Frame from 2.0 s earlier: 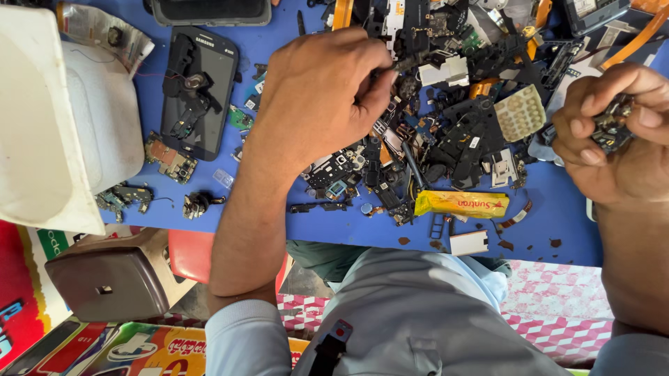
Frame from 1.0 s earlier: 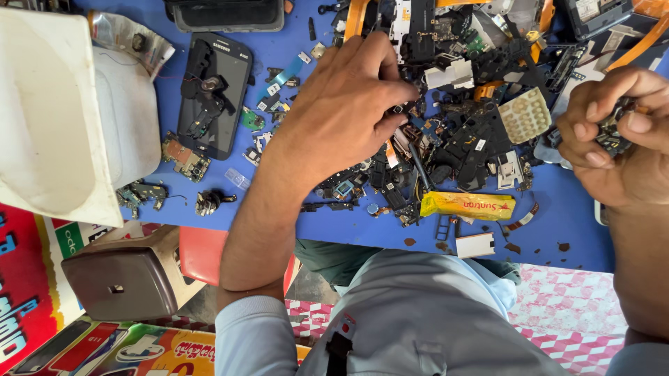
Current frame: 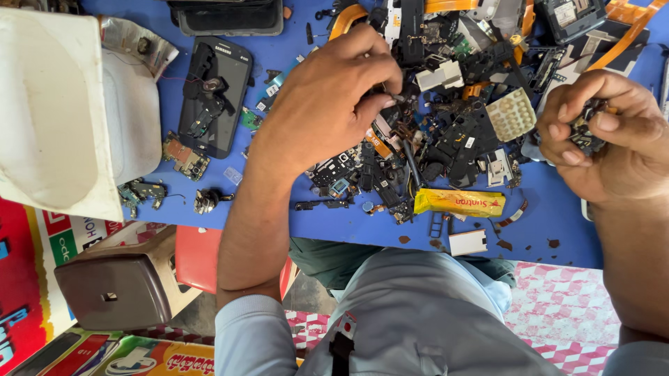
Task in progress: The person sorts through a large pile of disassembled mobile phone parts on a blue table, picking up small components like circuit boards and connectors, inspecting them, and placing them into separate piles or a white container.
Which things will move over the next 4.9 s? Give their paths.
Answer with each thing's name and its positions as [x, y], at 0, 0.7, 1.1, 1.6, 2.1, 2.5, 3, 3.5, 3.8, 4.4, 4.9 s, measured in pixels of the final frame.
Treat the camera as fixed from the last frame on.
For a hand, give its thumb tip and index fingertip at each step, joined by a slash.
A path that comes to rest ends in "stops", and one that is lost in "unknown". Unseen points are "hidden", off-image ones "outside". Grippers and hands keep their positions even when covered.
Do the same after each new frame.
handful of small phone components: [591, 127] [497, 137] [588, 116] [613, 106] [608, 108] [602, 109] [594, 111] [526, 127] [510, 116] [509, 120] [557, 127]
left hand: [390, 101]/[391, 89] [464, 134]/[473, 118] [387, 115]/[378, 97] [398, 101]/[400, 93] [396, 95]/[399, 81] [395, 85]/[393, 85] [390, 81]/[392, 78] [453, 114]/[448, 101] [471, 129]/[465, 118] [443, 131]/[433, 121] [391, 83]/[404, 73]
right hand: [604, 122]/[574, 123] [492, 113]/[486, 121] [612, 101]/[592, 107] [622, 115]/[616, 93] [620, 111]/[606, 94] [616, 113]/[598, 99] [607, 112]/[588, 102] [516, 118]/[513, 116] [484, 116]/[482, 109] [502, 108]/[496, 103] [580, 98]/[556, 115]

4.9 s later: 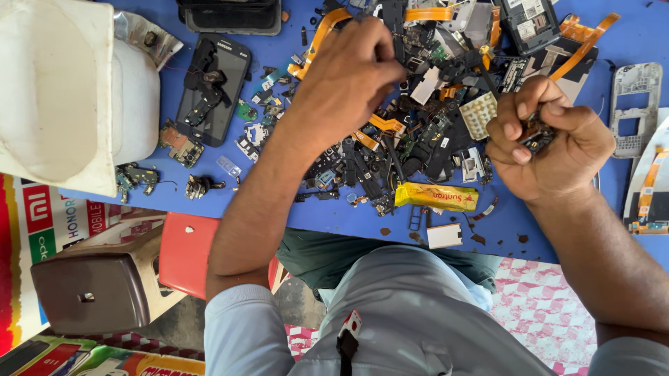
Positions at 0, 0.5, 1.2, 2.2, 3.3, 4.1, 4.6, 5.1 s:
handful of small phone components: [536, 135] [542, 133] [501, 142] [518, 144] [537, 135] [535, 135] [531, 135] [525, 142]
left hand: [385, 89]/[398, 80] [401, 81]/[392, 81] [449, 131]/[451, 100] [423, 84]/[416, 66] [394, 94]/[385, 77] [384, 101]/[388, 94] [385, 94]/[383, 93] [448, 119]/[455, 96]
right hand: [557, 109]/[536, 124] [563, 108]/[543, 123] [512, 109]/[486, 129] [517, 124]/[508, 134] [538, 107]/[532, 120] [530, 111]/[527, 122] [527, 112]/[524, 121] [527, 110]/[513, 130]

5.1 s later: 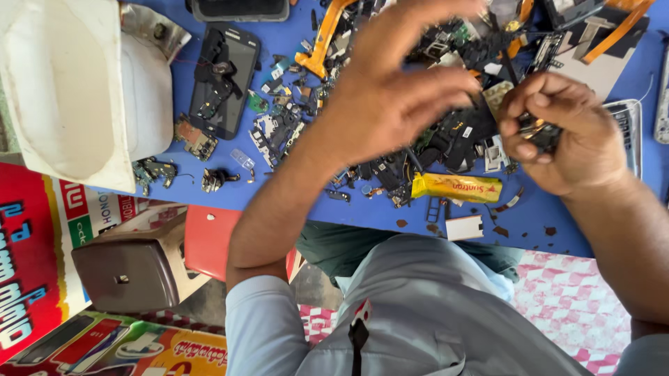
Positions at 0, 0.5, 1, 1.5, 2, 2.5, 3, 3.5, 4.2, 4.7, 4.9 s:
handful of small phone components: [540, 131] [523, 136] [536, 131] [539, 128] [540, 129] [518, 136] [516, 128] [519, 118] [550, 126] [558, 120] [555, 118]
left hand: [455, 109]/[462, 84] [421, 80]/[421, 59] [387, 137]/[407, 97] [386, 108]/[395, 92] [391, 99]/[395, 90] [458, 125]/[462, 122] [470, 133]/[465, 129] [447, 101]/[454, 98] [390, 88]/[385, 75] [378, 105]/[381, 96] [379, 100]/[377, 96]
right hand: [543, 97]/[527, 118] [533, 101]/[511, 123] [527, 115]/[525, 120] [534, 107]/[531, 115] [535, 107]/[529, 115] [503, 126]/[498, 124] [487, 130]/[484, 128] [488, 125]/[484, 115] [548, 115]/[546, 123] [577, 120]/[553, 113] [577, 122]/[550, 112]

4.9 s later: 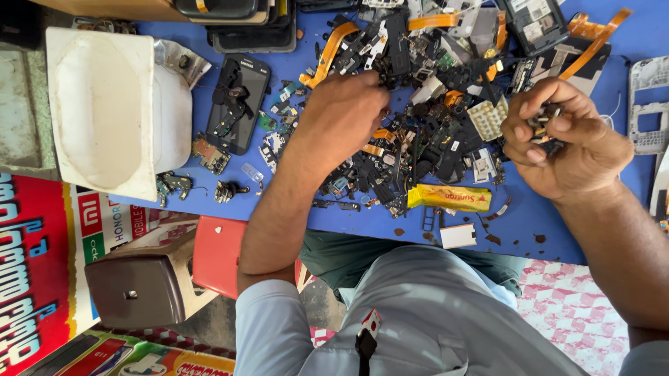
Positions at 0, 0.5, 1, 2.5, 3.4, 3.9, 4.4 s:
handful of small phone components: [545, 125] [544, 126] [531, 132] [535, 134] [561, 112] [576, 90] [582, 92]
black plastic phone frame panel: [450, 140] [450, 140] [450, 140] [468, 131] [462, 117] [487, 79] [514, 38]
left hand: [378, 112]/[376, 108] [362, 90]/[363, 82] [360, 89]/[376, 72] [446, 140]/[460, 89] [439, 147]/[468, 97] unknown
right hand: [566, 128]/[539, 120] [550, 126]/[541, 125] [535, 129]/[523, 126] [539, 102]/[528, 120] [568, 79]/[559, 100] [587, 53]/[581, 74] [590, 53]/[593, 69]

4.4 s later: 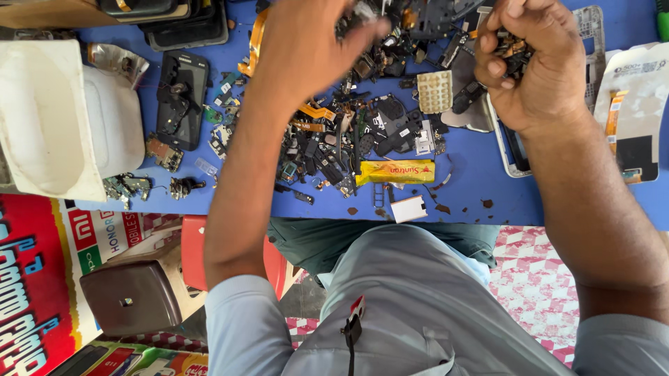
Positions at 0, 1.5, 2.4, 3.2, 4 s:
handful of small phone components: [512, 54] [503, 67] [498, 66] [495, 65] [458, 85]
left hand: [381, 51]/[360, 21] [360, 105]/[354, 85] [371, 105]/[378, 63] [375, 94]/[378, 65] [395, 97]/[389, 68]
right hand: [514, 13]/[517, 29] [501, 22]/[501, 39] [492, 25]/[491, 42] [490, 26]/[489, 39] [433, 84]/[436, 85]

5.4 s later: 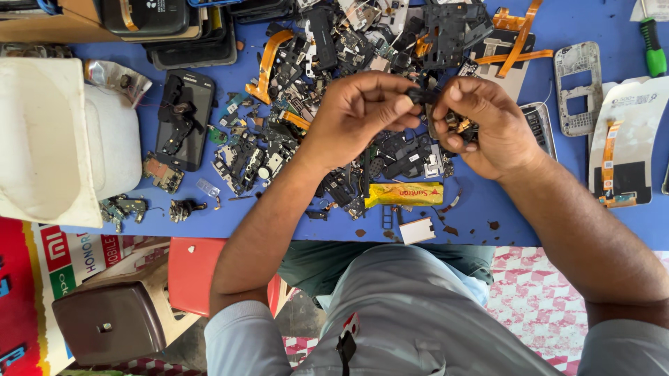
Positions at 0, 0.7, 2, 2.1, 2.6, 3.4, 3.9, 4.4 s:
handful of small phone components: [463, 127] [479, 117] [478, 89] [474, 89] [484, 84] [475, 101] [498, 82] [503, 81]
small cluster of black and silver parts: [183, 210] [183, 210] [183, 210] [183, 210] [183, 210] [180, 207] [180, 205] [158, 216]
small black plastic module: [421, 96] [408, 82] [160, 141] [172, 133] [168, 145] stops
left hand: [405, 105]/[416, 87] [385, 86]/[398, 67] [148, 147]/[142, 141] [153, 136]/[146, 129] [148, 216]/[141, 206] [191, 208]/[162, 204] [196, 209]/[152, 206] [174, 220]/[134, 219]
right hand: [455, 91]/[447, 113] [472, 84]/[469, 96] [474, 60]/[475, 88] [470, 59]/[471, 87] [482, 60]/[482, 86] [470, 67]/[472, 88] [489, 52]/[492, 77] [500, 55]/[500, 71]

